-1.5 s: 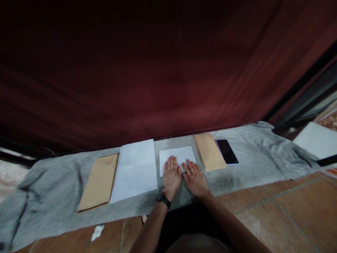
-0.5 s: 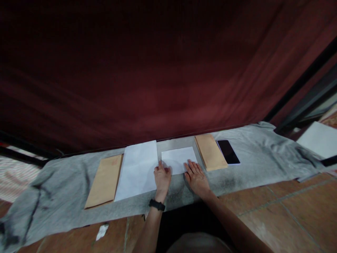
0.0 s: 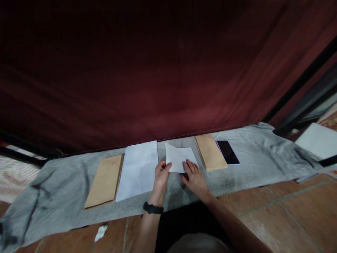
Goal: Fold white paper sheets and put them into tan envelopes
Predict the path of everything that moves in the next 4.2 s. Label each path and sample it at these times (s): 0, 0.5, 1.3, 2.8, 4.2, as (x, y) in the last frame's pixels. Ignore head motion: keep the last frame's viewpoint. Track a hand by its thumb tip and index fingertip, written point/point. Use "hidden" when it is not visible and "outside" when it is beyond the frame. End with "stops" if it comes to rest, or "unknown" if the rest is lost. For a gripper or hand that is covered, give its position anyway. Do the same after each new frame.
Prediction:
folded white paper sheet: (180, 159) (187, 155) (182, 164) stops
left hand: (172, 162)/(170, 166) (175, 168)/(168, 158) (189, 173)/(187, 163) (175, 168)/(169, 160) (174, 164)/(169, 156)
right hand: (184, 175)/(184, 163) (191, 163)/(182, 160) (186, 179)/(182, 167) (179, 165)/(179, 156) (187, 164)/(188, 155)

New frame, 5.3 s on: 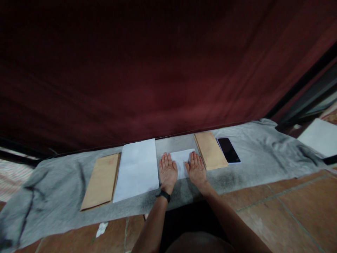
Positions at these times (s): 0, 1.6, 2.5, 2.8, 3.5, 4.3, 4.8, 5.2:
folded white paper sheet: (180, 164) (179, 163) (179, 172) (181, 174) (179, 167) stops
right hand: (187, 163)/(192, 154) (187, 167)/(190, 156) (198, 191)/(187, 186) (199, 190)/(191, 184) (192, 168)/(192, 164) (189, 161)/(190, 156) (182, 164)/(182, 156) (180, 168)/(180, 158)

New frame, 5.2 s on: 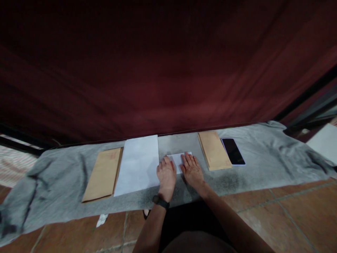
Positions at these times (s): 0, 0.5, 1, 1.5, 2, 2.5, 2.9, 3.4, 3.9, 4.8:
left hand: (172, 162)/(170, 159) (184, 167)/(178, 156) (178, 167)/(172, 157) (175, 170)/(174, 158) (178, 168)/(173, 158) (188, 175)/(186, 163) (182, 179)/(176, 167) (176, 182)/(177, 169) (177, 182)/(173, 169) (182, 165)/(178, 155)
right hand: (183, 166)/(183, 156) (185, 167)/(183, 157) (191, 166)/(192, 155) (178, 172)/(176, 162) (187, 164)/(187, 155) (189, 165)/(189, 155) (189, 165)/(189, 155) (180, 179)/(177, 168) (190, 182)/(190, 169) (191, 182)/(190, 169)

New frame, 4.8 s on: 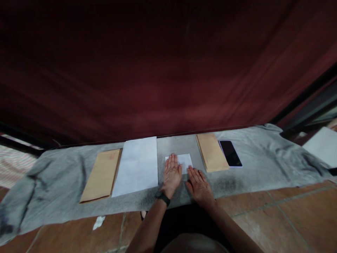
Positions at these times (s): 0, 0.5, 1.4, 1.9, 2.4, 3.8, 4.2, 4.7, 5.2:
folded white paper sheet: (179, 164) (178, 164) (186, 160) (182, 167) stops
left hand: (180, 166)/(177, 157) (171, 171)/(168, 162) (173, 171)/(169, 164) (171, 173)/(169, 159) (181, 176)/(178, 164) (176, 186)/(173, 173) (182, 179)/(182, 166) (181, 172)/(181, 160) (174, 172)/(173, 160)
right hand: (188, 183)/(187, 170) (188, 183)/(188, 170) (187, 169)/(181, 168) (187, 178)/(181, 178) (185, 181)/(182, 169) (181, 175)/(179, 164) (187, 174)/(185, 162) (188, 173)/(185, 162) (184, 170)/(184, 161)

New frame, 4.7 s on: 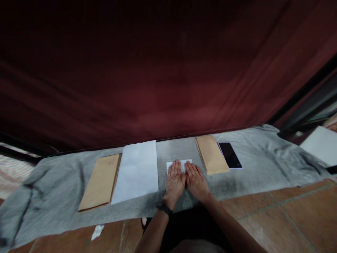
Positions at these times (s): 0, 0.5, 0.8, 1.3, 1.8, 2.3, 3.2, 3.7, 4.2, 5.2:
left hand: (181, 175)/(181, 164) (175, 176)/(173, 164) (174, 176)/(174, 163) (175, 176)/(173, 164) (173, 177)/(168, 165) (181, 178)/(179, 167) (177, 179)/(172, 166) (181, 176)/(176, 166) (173, 172)/(175, 169) (182, 180)/(176, 169)
right hand: (188, 176)/(185, 165) (185, 173)/(184, 164) (177, 174)/(176, 165) (185, 172)/(186, 162) (187, 172)/(189, 161) (187, 172)/(189, 161) (192, 169)/(192, 164) (193, 167)/(190, 167) (184, 179)/(177, 172) (187, 181)/(184, 169)

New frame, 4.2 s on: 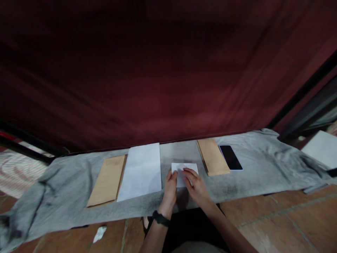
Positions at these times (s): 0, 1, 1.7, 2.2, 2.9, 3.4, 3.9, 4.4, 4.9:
left hand: (175, 173)/(178, 170) (184, 181)/(178, 170) (178, 181)/(173, 171) (178, 182)/(175, 171) (189, 204)/(185, 186) (189, 205)/(186, 187) (189, 206)/(185, 187) (184, 203)/(179, 185) (181, 201)/(176, 185)
right hand: (186, 179)/(180, 172) (188, 182)/(186, 170) (189, 180)/(190, 168) (188, 189)/(188, 176) (191, 190)/(191, 177) (191, 195)/(189, 181) (194, 199)/(190, 185) (197, 197)/(194, 183) (198, 197)/(195, 182)

